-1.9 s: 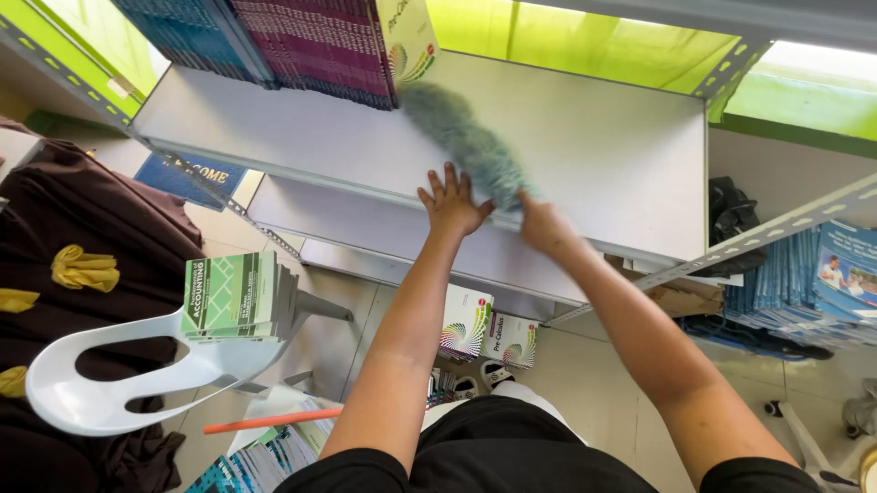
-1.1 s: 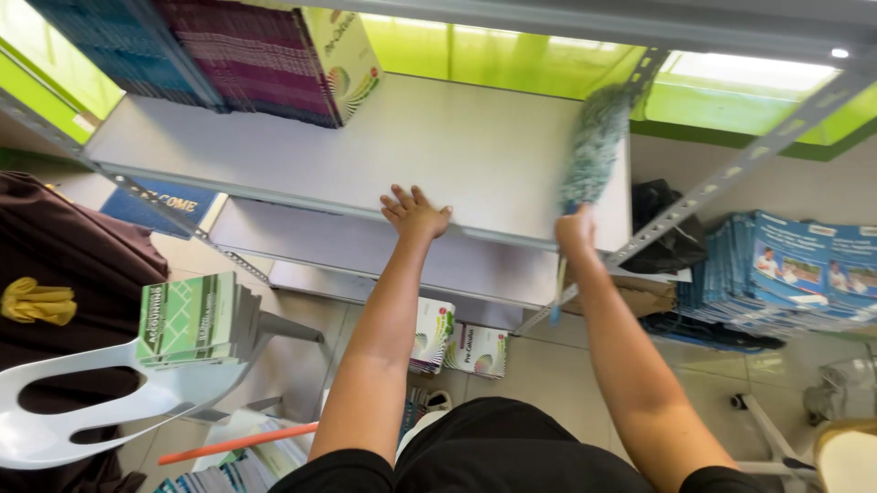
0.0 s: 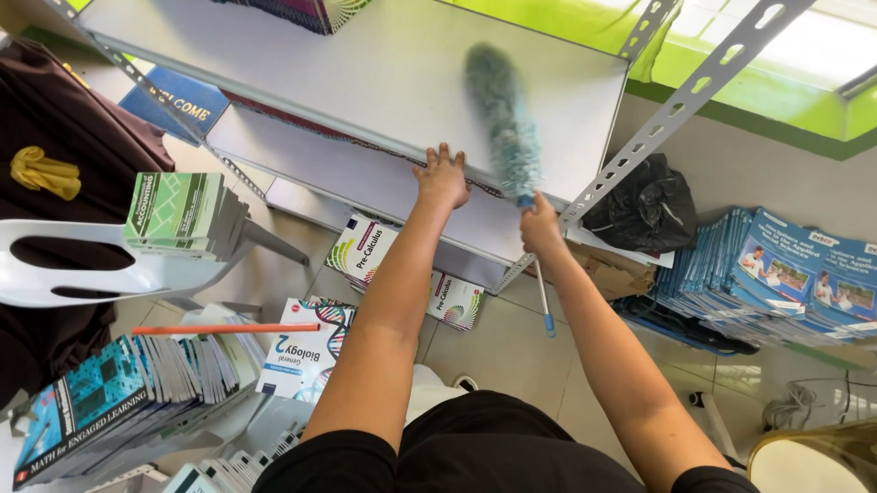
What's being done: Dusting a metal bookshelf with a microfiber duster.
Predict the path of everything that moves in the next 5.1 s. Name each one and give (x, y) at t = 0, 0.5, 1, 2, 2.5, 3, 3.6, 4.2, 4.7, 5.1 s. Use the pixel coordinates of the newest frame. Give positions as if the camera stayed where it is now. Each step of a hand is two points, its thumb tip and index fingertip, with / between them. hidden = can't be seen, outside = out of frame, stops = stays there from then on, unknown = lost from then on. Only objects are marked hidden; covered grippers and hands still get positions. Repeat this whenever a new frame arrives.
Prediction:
fluffy blue-green microfiber duster: (508, 131) (549, 124) (385, 92) (185, 72) (236, 82) (496, 106) (600, 110) (576, 113) (601, 131) (575, 130)
left hand: (466, 188)/(459, 151) (467, 197)/(465, 152) (385, 165)/(372, 126) (257, 130)/(215, 109) (310, 148)/(274, 120) (479, 189)/(465, 136) (434, 134)/(410, 102) (465, 153)/(457, 122) (503, 166)/(512, 144) (489, 159)/(491, 137)
right hand: (525, 211)/(535, 188) (532, 206)/(547, 184) (427, 174)/(428, 150) (276, 121)/(261, 102) (327, 136)/(314, 114) (524, 189)/(532, 166) (566, 180)/(580, 173) (548, 190)/(567, 172) (551, 202)/(576, 191) (531, 213)/(545, 197)

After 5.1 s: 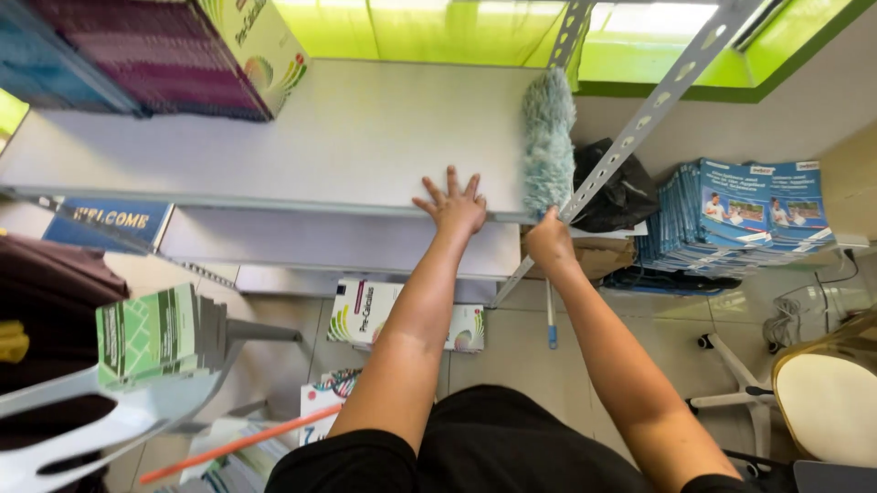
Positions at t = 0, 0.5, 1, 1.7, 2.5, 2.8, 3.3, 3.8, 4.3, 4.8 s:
fluffy blue-green microfiber duster: (550, 148) (475, 144) (375, 176) (222, 152) (17, 183) (45, 183) (174, 170) (351, 151) (520, 147) (556, 132)
left hand: (483, 196)/(476, 175) (451, 195)/(426, 173) (373, 199)/(347, 185) (253, 197)/(223, 194) (221, 198)/(188, 193) (213, 193)/(179, 186) (266, 193)/(237, 182) (414, 204)/(391, 178) (523, 234)/(516, 192) (446, 184)/(424, 161)
right hand: (533, 233)/(539, 214) (513, 215)/(519, 185) (470, 217)/(460, 198) (322, 184)/(302, 164) (117, 181)/(92, 171) (152, 188)/(132, 180) (271, 192)/(261, 172) (427, 206)/(421, 191) (545, 230)/(551, 204) (547, 204)/(550, 193)

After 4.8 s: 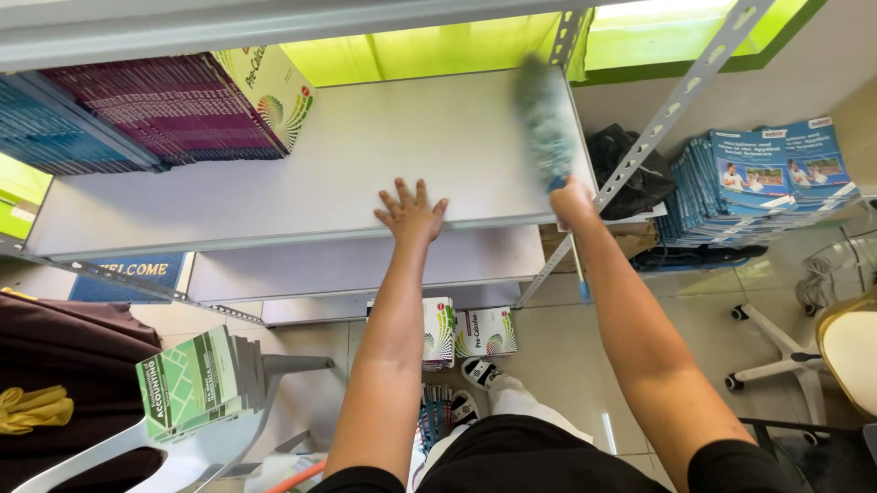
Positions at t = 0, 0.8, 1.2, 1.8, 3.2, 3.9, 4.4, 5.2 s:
fluffy blue-green microfiber duster: (547, 127) (584, 39) (560, 113) (578, 91) (457, 155) (548, 131) (545, 140) (402, 171)
left hand: (446, 198)/(421, 178) (445, 193)/(420, 174) (505, 207)/(495, 180) (518, 183)/(515, 179) (503, 223)/(469, 187) (502, 229)/(470, 183) (495, 237)/(463, 193) (433, 239)/(412, 203)
right hand: (550, 201)/(551, 188) (576, 89)/(583, 84) (550, 179)/(554, 171) (572, 161)/(571, 160) (520, 224)/(514, 193) (577, 200)/(579, 181) (579, 209)/(578, 188) (491, 215)/(481, 197)

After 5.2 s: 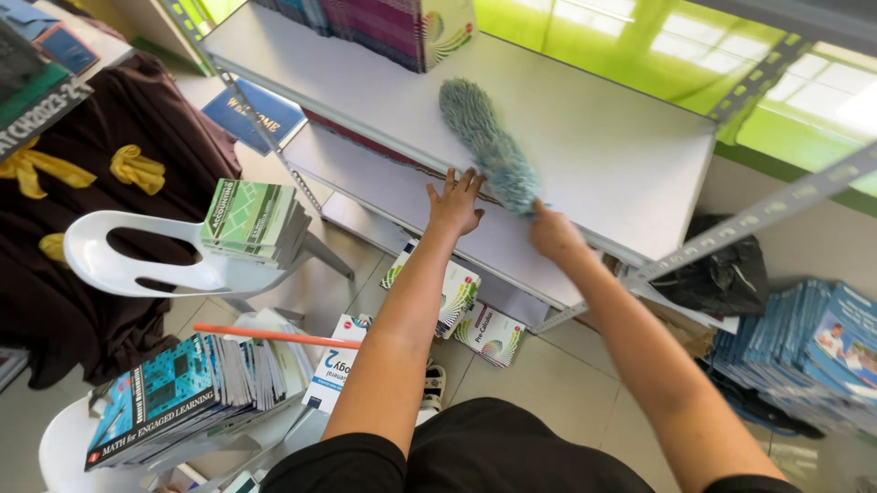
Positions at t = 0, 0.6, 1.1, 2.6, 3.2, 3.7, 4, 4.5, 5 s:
fluffy blue-green microfiber duster: (491, 148) (406, 134) (307, 98) (398, 106) (479, 114) (538, 107) (527, 134) (620, 158) (631, 168)
left hand: (479, 214)/(481, 175) (396, 165)/(380, 140) (317, 144)/(303, 122) (390, 150)/(378, 135) (480, 169)/(458, 139) (478, 165)/(453, 135) (522, 179)/(507, 152) (527, 178)/(518, 152) (533, 191)/(539, 171)
right hand: (540, 229)/(542, 209) (478, 187)/(472, 166) (390, 137)/(374, 117) (459, 169)/(456, 145) (526, 172)/(529, 162) (549, 171)/(554, 173) (548, 209)/(563, 201) (597, 224)/(608, 220) (594, 224)/(607, 228)

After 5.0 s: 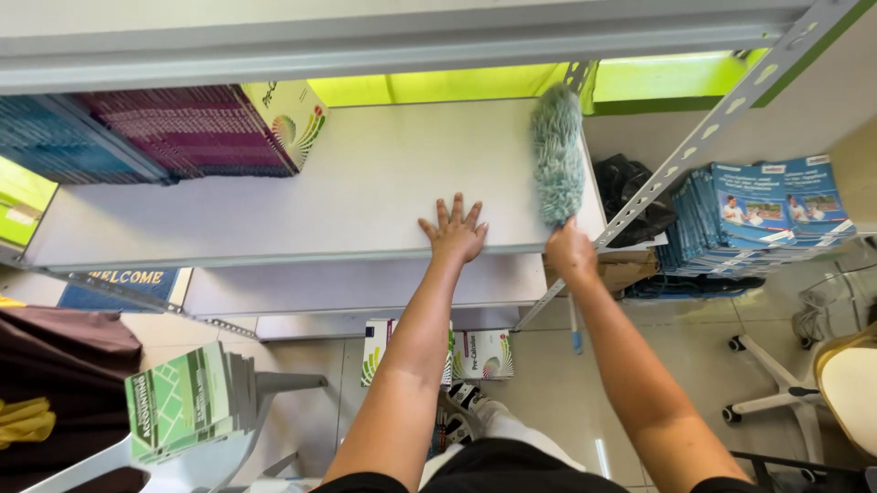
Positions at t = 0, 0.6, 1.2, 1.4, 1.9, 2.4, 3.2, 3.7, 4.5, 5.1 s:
fluffy blue-green microfiber duster: (558, 160) (489, 175) (521, 169) (552, 159) (516, 170) (510, 164) (575, 153) (563, 160) (530, 167) (552, 164)
left hand: (486, 224)/(479, 202) (490, 224)/(481, 204) (518, 220)/(477, 196) (517, 215)/(475, 194) (516, 218)/(476, 195) (513, 222)/(474, 194) (508, 218)/(489, 192) (509, 221)/(490, 195) (501, 218)/(483, 196) (500, 228)/(478, 201)
right hand: (554, 226)/(564, 221) (518, 244)/(520, 226) (553, 238)/(554, 215) (566, 234)/(565, 212) (540, 238)/(537, 212) (540, 236)/(542, 208) (571, 222)/(578, 205) (559, 234)/(570, 217) (559, 233)/(564, 213) (574, 233)/(578, 214)

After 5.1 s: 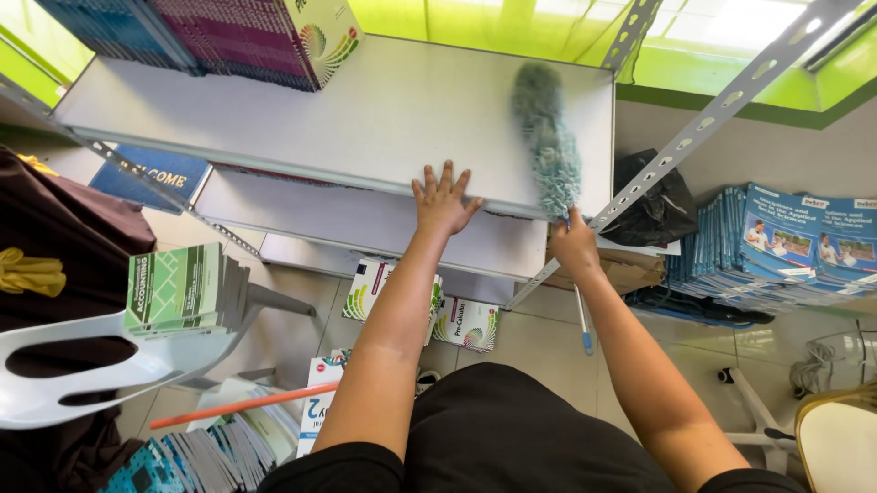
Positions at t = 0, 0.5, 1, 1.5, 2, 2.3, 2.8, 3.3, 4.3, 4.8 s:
fluffy blue-green microfiber duster: (550, 144) (544, 148) (567, 138) (577, 141) (532, 159) (558, 142) (512, 151) (587, 130) (585, 151) (568, 136)
left hand: (483, 198)/(468, 168) (483, 213)/(464, 174) (480, 225)/(466, 174) (500, 216)/(474, 175) (532, 242)/(524, 188) (526, 236)/(517, 186) (517, 214)/(507, 184) (523, 226)/(513, 182) (520, 226)/(514, 178) (474, 189)/(467, 165)
right hand: (556, 219)/(565, 201) (552, 226)/(559, 210) (568, 216)/(570, 195) (576, 218)/(584, 193) (548, 247)/(555, 212) (549, 234)/(566, 202) (533, 226)/(534, 197) (565, 201)/(579, 183) (559, 225)/(573, 207) (558, 210)/(564, 190)

